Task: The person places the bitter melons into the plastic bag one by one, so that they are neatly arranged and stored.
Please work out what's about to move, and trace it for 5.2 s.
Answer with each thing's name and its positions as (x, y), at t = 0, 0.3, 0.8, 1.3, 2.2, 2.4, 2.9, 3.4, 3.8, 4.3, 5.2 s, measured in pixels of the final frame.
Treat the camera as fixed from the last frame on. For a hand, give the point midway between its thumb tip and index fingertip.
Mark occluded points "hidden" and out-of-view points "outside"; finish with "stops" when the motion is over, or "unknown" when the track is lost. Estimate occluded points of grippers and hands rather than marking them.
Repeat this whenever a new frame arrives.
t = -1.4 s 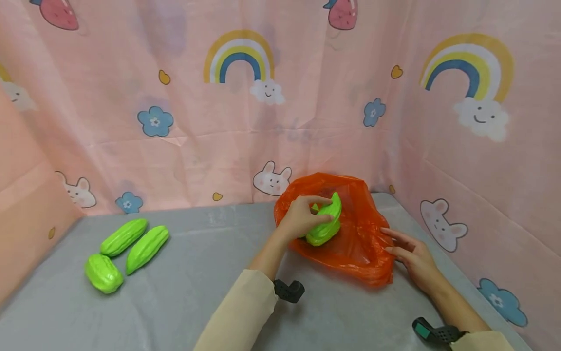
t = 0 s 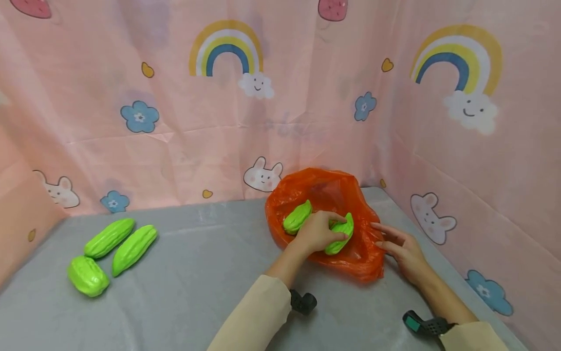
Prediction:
left hand: (355, 228) (353, 228) (353, 231) (352, 229) (322, 214) (316, 214) (300, 216) (275, 217) (251, 215) (224, 221) (186, 219)

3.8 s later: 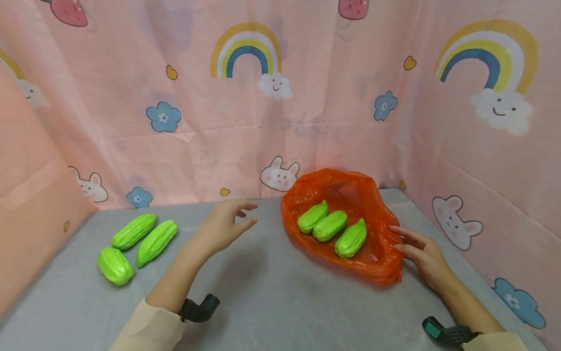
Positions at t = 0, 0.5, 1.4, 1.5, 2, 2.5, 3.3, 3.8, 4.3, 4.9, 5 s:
left hand: (267, 214) (241, 219) (205, 216) (203, 216) (192, 219) (180, 224) (174, 230) stops

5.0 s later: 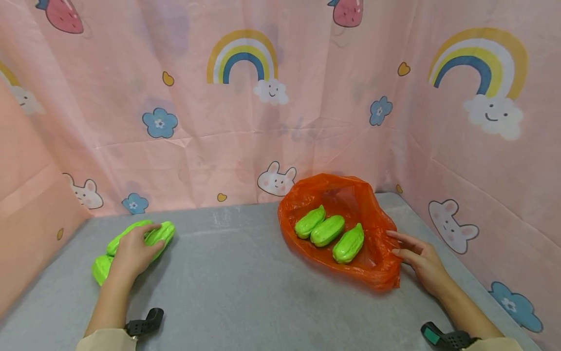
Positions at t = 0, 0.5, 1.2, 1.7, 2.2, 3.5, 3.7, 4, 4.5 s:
long green bitter melon: (156, 242) (161, 240) (165, 234) (182, 225) (209, 207) (280, 187) (285, 188) (287, 191) (300, 198)
left hand: (172, 233) (177, 230) (181, 222) (198, 213) (225, 198) (295, 184) (299, 184) (302, 187) (313, 193)

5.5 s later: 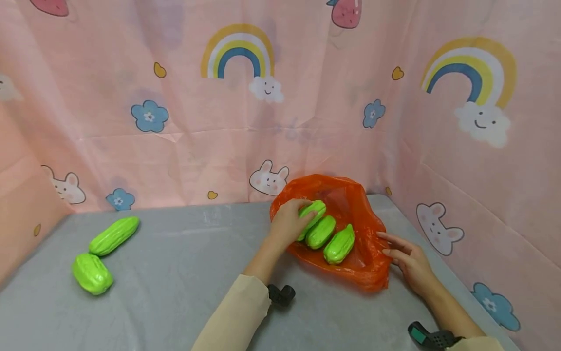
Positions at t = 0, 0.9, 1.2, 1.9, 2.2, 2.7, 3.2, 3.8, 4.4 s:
left hand: (322, 207) (325, 217) (323, 213) (322, 211) (318, 204) (301, 203) (278, 205) (235, 220) (194, 230)

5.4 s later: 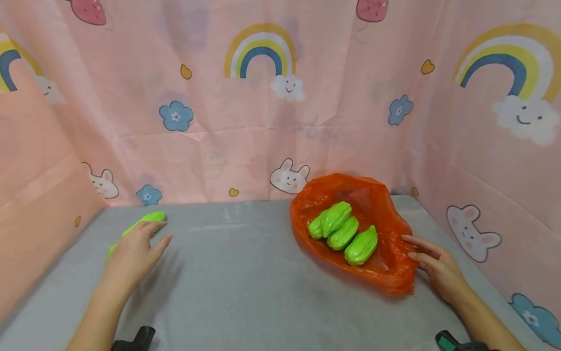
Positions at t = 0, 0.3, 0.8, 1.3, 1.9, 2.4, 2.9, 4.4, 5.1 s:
plump green bitter melon: (126, 264) (126, 264) (126, 264) (126, 264) (127, 264) (127, 263) (126, 265) (142, 247) (178, 234)
left hand: (179, 229) (166, 230) (146, 231) (143, 237) (142, 242) (138, 242) (136, 246) (157, 232) (196, 222)

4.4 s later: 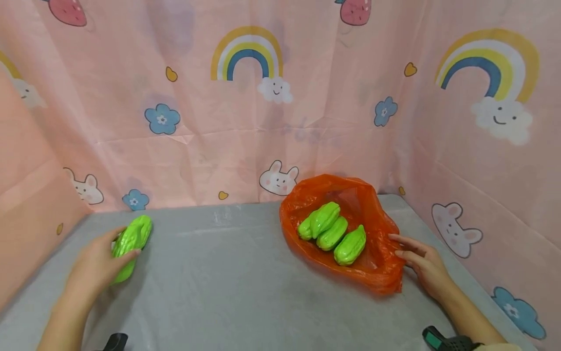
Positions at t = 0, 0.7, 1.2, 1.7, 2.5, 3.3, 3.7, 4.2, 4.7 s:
plump green bitter melon: (126, 253) (164, 238) (194, 225) (225, 211) (290, 191) (324, 195) (338, 205) (352, 219) (350, 224)
left hand: (143, 238) (183, 226) (209, 217) (241, 203) (303, 185) (336, 190) (349, 200) (363, 214) (364, 220)

